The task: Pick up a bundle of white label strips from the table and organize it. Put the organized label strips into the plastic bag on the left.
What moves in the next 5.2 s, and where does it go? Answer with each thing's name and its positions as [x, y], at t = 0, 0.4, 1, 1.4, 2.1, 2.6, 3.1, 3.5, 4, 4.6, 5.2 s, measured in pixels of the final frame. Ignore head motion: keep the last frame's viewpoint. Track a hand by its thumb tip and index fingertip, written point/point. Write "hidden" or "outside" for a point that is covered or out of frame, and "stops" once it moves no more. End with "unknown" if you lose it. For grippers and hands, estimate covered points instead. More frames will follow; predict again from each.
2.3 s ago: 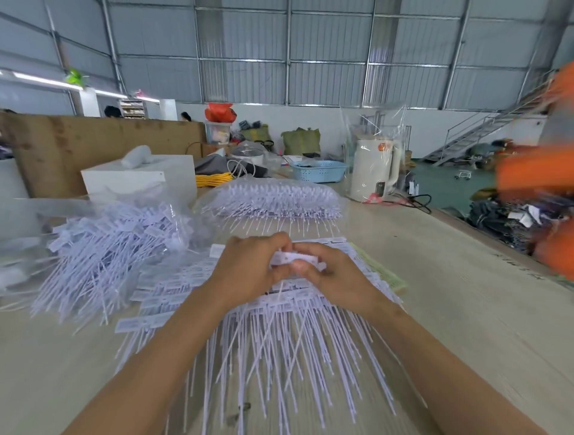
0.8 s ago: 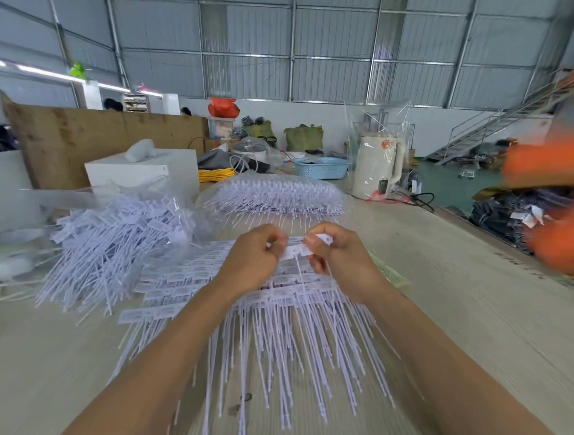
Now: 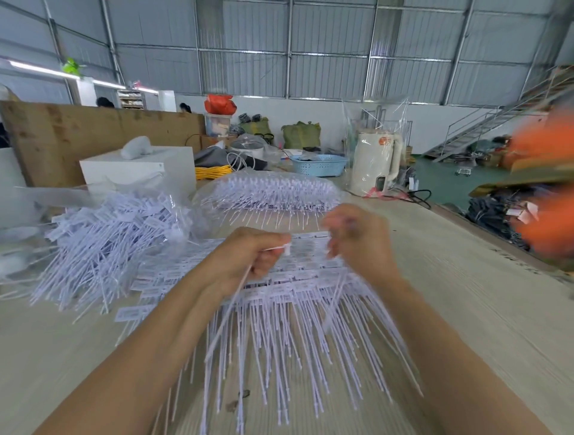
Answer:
bundle of white label strips: [285, 248] [305, 246] [296, 251] [298, 242] [379, 228] [295, 225] [261, 213] [106, 237] [108, 217] hidden hidden
bundle of white label strips: [267, 291] [267, 291] [267, 291] [267, 291] [267, 291] [267, 291] [267, 291] [267, 291] [267, 291] [267, 291] [311, 284]
left hand: [290, 239]/[278, 255] [291, 242]/[303, 259] [291, 241]/[287, 254] [292, 225]/[289, 245] [281, 205]/[281, 225] [277, 192]/[293, 215] [259, 234]/[262, 241] [70, 266]/[83, 278] [103, 232]/[117, 233] [177, 220]/[171, 217] [319, 284]/[303, 274]
right hand: [333, 226]/[326, 224] [310, 233]/[309, 239] [303, 240]/[305, 243] [302, 235]/[299, 243] [377, 199]/[376, 197] [288, 202]/[286, 213] [276, 182]/[272, 183] [116, 213]/[114, 225] [111, 241]/[99, 223] [248, 251]/[242, 251] [361, 265]/[356, 261]

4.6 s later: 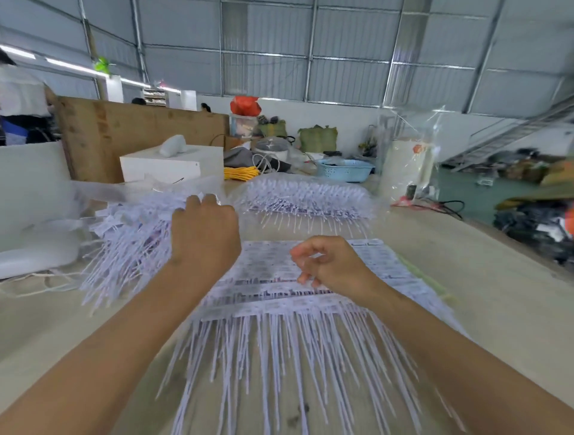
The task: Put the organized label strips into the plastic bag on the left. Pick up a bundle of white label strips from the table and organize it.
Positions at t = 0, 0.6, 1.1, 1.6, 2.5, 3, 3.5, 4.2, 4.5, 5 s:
bundle of white label strips: [287, 307] [354, 296] [377, 267] [400, 267] [389, 267] [380, 260] [391, 254] [381, 264] [377, 257] [382, 260]
left hand: [228, 223]/[221, 219] [370, 298]/[351, 285] [357, 280]/[359, 272] [409, 258]/[391, 270] [389, 271]/[396, 264] [401, 260]/[375, 270] [392, 245]/[393, 259] [377, 262]/[381, 257] [389, 260]/[371, 259] [387, 253]/[380, 270]
right hand: [297, 259]/[292, 258] [410, 279]/[404, 275] [419, 274]/[422, 269] [409, 272]/[413, 278] [409, 256]/[412, 259] [396, 254]/[390, 249] [413, 247]/[407, 252] [386, 255]/[384, 262] [392, 251]/[389, 254] [393, 260]/[391, 258]

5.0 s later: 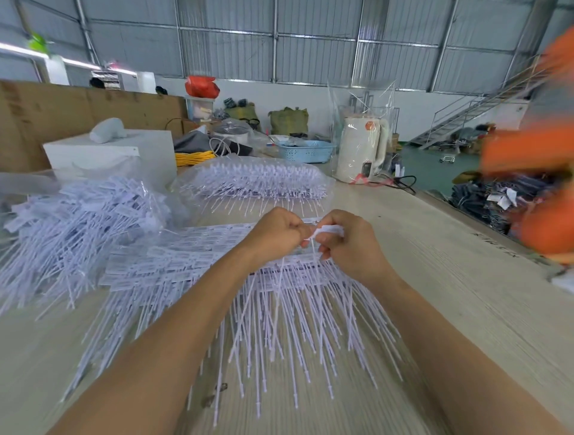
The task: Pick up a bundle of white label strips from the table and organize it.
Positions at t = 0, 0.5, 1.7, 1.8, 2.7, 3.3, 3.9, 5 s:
bundle of white label strips: [316, 235] [318, 233] [307, 232] [292, 225] [310, 238] [333, 213] [311, 229] [406, 201]
left hand: [316, 227]/[306, 244] [298, 230]/[301, 240] [309, 223]/[296, 242] [299, 215]/[296, 233] [302, 224]/[286, 244] [294, 215]/[287, 234] [302, 226]/[305, 207] [273, 221]/[268, 238]
right hand: [326, 234]/[322, 232] [320, 229]/[320, 233] [355, 218]/[349, 212] [403, 196]/[403, 197] [312, 240]/[311, 236] [316, 205]/[318, 209] [308, 230]/[312, 225] [388, 167]/[394, 171]

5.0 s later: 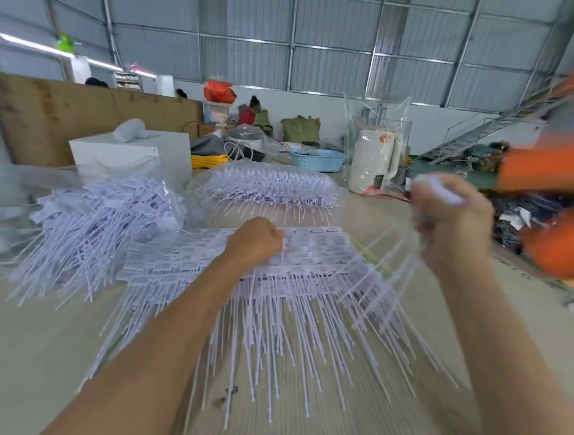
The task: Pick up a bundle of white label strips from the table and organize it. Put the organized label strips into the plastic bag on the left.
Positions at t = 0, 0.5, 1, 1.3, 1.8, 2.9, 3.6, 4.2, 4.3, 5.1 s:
bundle of white label strips: [423, 215] [364, 229] [320, 227] [195, 230] [63, 216] hidden hidden hidden hidden hidden
bundle of white label strips: hidden hidden hidden hidden hidden [265, 266] [296, 243] [287, 235] [281, 240] [308, 239]
left hand: [287, 227]/[281, 244] [352, 212]/[341, 236] [318, 243]/[321, 251] [178, 248]/[175, 271] [5, 241]/[16, 254] [247, 254]/[254, 247] [295, 235]/[294, 232] [290, 230]/[279, 246] [284, 228]/[275, 252] [297, 236]/[297, 235]
right hand: [406, 181]/[412, 185] [355, 208]/[362, 211] [319, 194]/[317, 200] [197, 218]/[184, 210] [61, 214]/[90, 194] [294, 253]/[290, 250] [307, 250]/[307, 249] [326, 213]/[326, 225] [364, 186]/[361, 198] [318, 239]/[312, 238]

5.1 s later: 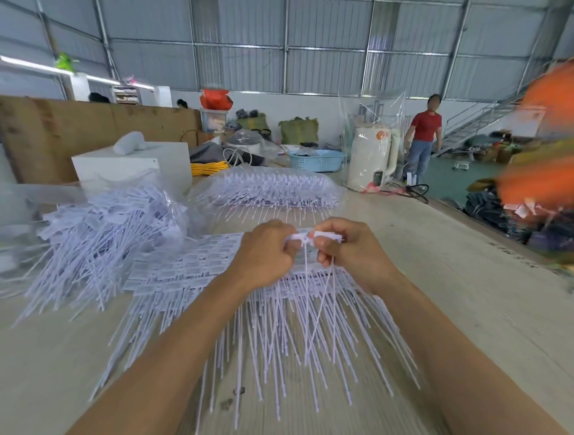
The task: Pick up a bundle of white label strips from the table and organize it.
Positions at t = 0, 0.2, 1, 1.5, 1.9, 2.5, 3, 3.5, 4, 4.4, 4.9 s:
bundle of white label strips: [308, 240] [307, 244] [281, 238] [306, 246] [306, 238] [304, 239] [333, 213] [297, 231] [300, 226] [318, 214] [235, 190]
left hand: [297, 238]/[297, 237] [301, 237]/[299, 249] [280, 225]/[282, 247] [302, 244]/[302, 212] [301, 224]/[298, 244] [303, 225]/[301, 236] [274, 220]/[275, 225] [282, 209]/[294, 216] [318, 229]/[318, 235] [309, 226]/[314, 243] [237, 229]/[246, 239]
right hand: [317, 240]/[312, 239] [316, 241]/[308, 237] [407, 196]/[405, 196] [303, 241]/[303, 249] [309, 232]/[309, 225] [307, 234]/[304, 241] [336, 202]/[328, 215] [291, 219]/[287, 222] [297, 209]/[294, 212] [316, 199]/[312, 193] [219, 197]/[221, 194]

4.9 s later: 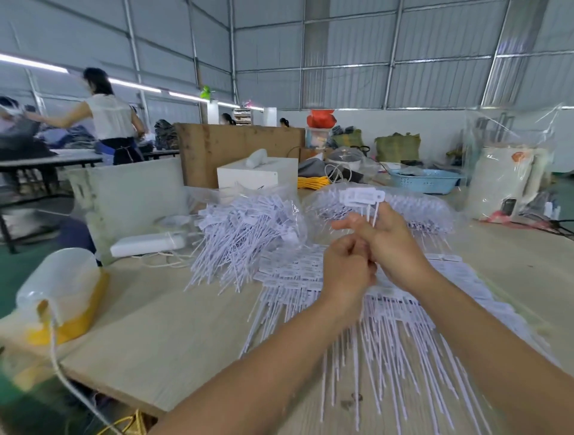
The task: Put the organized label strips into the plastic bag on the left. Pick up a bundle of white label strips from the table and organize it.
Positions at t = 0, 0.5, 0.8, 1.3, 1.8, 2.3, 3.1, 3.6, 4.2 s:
bundle of white label strips: [364, 208] [231, 221] [243, 215] hidden hidden hidden hidden hidden hidden
bundle of white label strips: hidden hidden hidden [394, 295] [426, 299] [456, 281] [445, 291] [431, 286] [431, 288]
left hand: [360, 244]/[371, 255] [228, 230]/[231, 237] [245, 225]/[253, 221] [272, 223]/[268, 226] [426, 305]/[408, 291] [431, 286]/[420, 277] [472, 273]/[463, 297] [443, 280]/[454, 291] [442, 292]/[440, 269]
right hand: [348, 212]/[351, 210] [279, 270]/[272, 260] [282, 268]/[273, 262] [303, 269]/[299, 267] [485, 297]/[472, 290] [512, 295]/[515, 288] [474, 283]/[475, 290] [522, 256]/[528, 256] [445, 278]/[446, 285]

